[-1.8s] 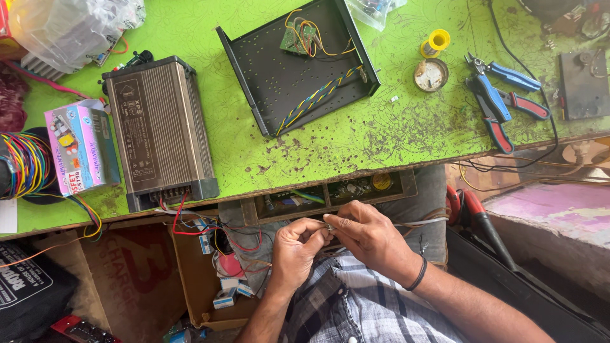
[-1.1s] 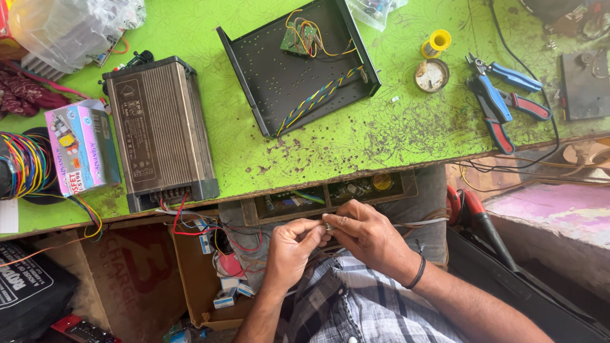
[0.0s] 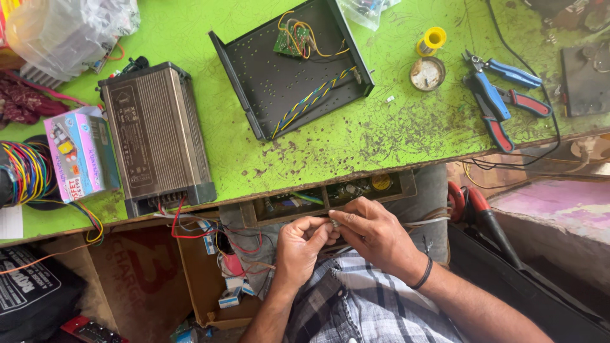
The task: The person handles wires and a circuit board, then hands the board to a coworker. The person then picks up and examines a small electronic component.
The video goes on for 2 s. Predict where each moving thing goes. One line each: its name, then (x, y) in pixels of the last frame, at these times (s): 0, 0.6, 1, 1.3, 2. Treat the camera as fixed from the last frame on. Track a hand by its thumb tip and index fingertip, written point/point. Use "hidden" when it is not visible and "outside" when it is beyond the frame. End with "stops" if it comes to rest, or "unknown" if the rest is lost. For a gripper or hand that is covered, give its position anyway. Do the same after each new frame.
small metal potentiometer: (334, 223) (356, 215) (365, 199) (376, 202) (336, 199)
left hand: (328, 227)/(334, 222) (345, 218)/(350, 215) (353, 206)/(358, 206) (362, 205)/(368, 204) (328, 198)/(334, 196)
right hand: (340, 232)/(332, 211) (370, 219)/(364, 197) (385, 204)/(380, 183) (386, 209)/(382, 188) (343, 211)/(334, 193)

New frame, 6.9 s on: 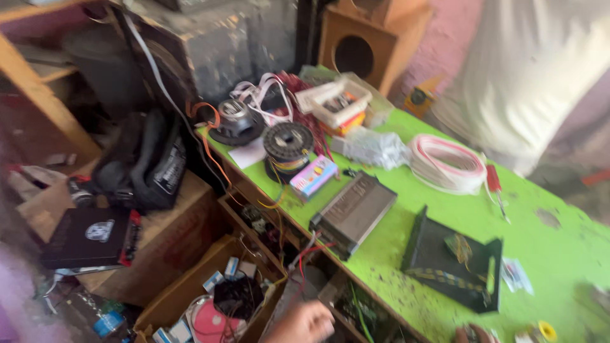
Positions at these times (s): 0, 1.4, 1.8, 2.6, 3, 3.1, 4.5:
small metal potentiometer: hidden (448, 308) (451, 316) (458, 325) stops
left hand: (328, 326)/(326, 326) (412, 274)/(409, 243) (413, 308)/(411, 303) (420, 314)/(412, 311) (424, 314)/(417, 308) (422, 313)/(416, 309) outside/(407, 339)
right hand: (463, 324)/(473, 314) (443, 318)/(453, 309) (445, 319)/(452, 312) (496, 301)/(519, 281) outside/(513, 339) outside outside

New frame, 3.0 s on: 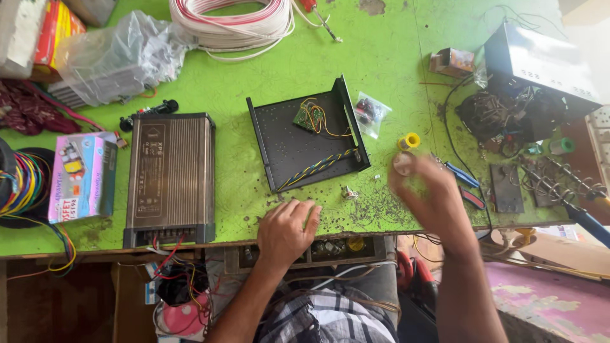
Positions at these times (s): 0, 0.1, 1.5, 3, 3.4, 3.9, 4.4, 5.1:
small metal potentiometer: hidden hidden (321, 248) (352, 261) (349, 260) (346, 261) (341, 257) (340, 255)
blue-handled wire cutters: (459, 173) (459, 173) (459, 173) (375, 276) (374, 277) (457, 223) (454, 184) (460, 183)
left hand: (320, 206)/(312, 204) (317, 208)/(311, 206) (320, 259)/(319, 245) (347, 268)/(354, 250) (347, 266)/(353, 248) (347, 269)/(350, 250) (343, 265)/(342, 246) (332, 262)/(335, 254)
right hand: (389, 188)/(393, 175) (385, 246)/(382, 238) (391, 234)/(405, 214) (364, 288)/(373, 249) (361, 291)/(363, 259) (436, 229)/(458, 204) (427, 194)/(452, 175) (340, 265)/(345, 245)

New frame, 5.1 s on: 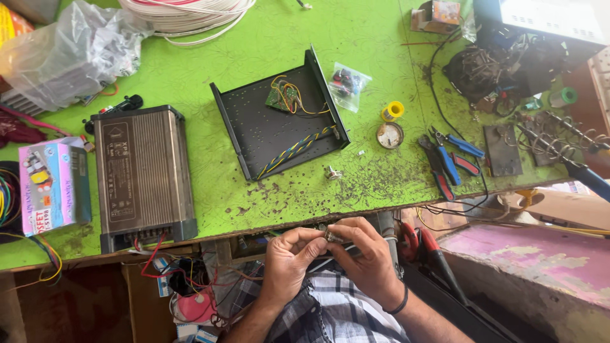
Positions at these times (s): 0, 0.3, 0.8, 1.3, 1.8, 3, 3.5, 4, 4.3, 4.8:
small metal potentiometer: (330, 235) (328, 240) (318, 239) (322, 236) (323, 236) (318, 239) (317, 233) stops
left hand: (322, 243)/(325, 235) (318, 244)/(322, 238) (311, 245)/(313, 241) (315, 237)/(320, 237) (316, 239)/(319, 237) (310, 238)/(314, 237) (310, 234)/(315, 234) (312, 233)/(311, 231) (312, 232)/(310, 231) (311, 228)/(313, 226)
right hand: (330, 246)/(332, 226) (326, 249)/(330, 233) (319, 251)/(322, 233) (325, 244)/(326, 232) (326, 244)/(326, 229) (321, 247)/(320, 231) (323, 243)/(320, 228) (325, 243)/(321, 226) (325, 241)/(323, 224) (327, 237)/(322, 220)

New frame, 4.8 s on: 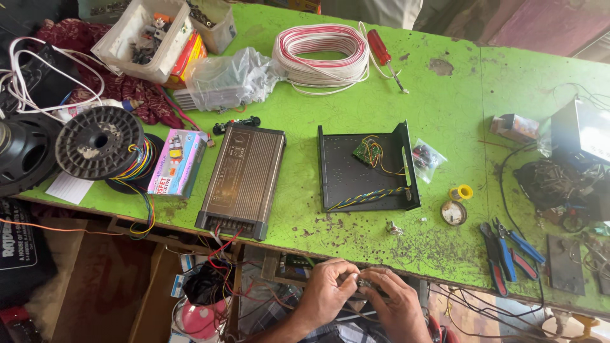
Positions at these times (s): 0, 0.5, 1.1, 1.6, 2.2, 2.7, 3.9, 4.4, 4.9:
small metal potentiometer: (360, 282) (365, 280) (368, 278) (371, 280) (368, 286) (364, 287) (359, 289) (358, 291) (356, 296)
left hand: (356, 277)/(357, 276) (361, 276)/(363, 278) (363, 272)/(368, 274) (365, 282)/(369, 285) (360, 287)/(366, 289) (356, 288)/(361, 291) (351, 290)/(356, 293) (351, 291)/(357, 292) (348, 296)/(353, 299)
right hand: (365, 292)/(364, 275) (370, 290)/(370, 274) (375, 287)/(373, 270) (374, 290)/(374, 272) (371, 297)/(371, 276) (365, 298)/(366, 277) (363, 299)/(362, 279) (362, 301)/(362, 280) (362, 305)/(360, 285)

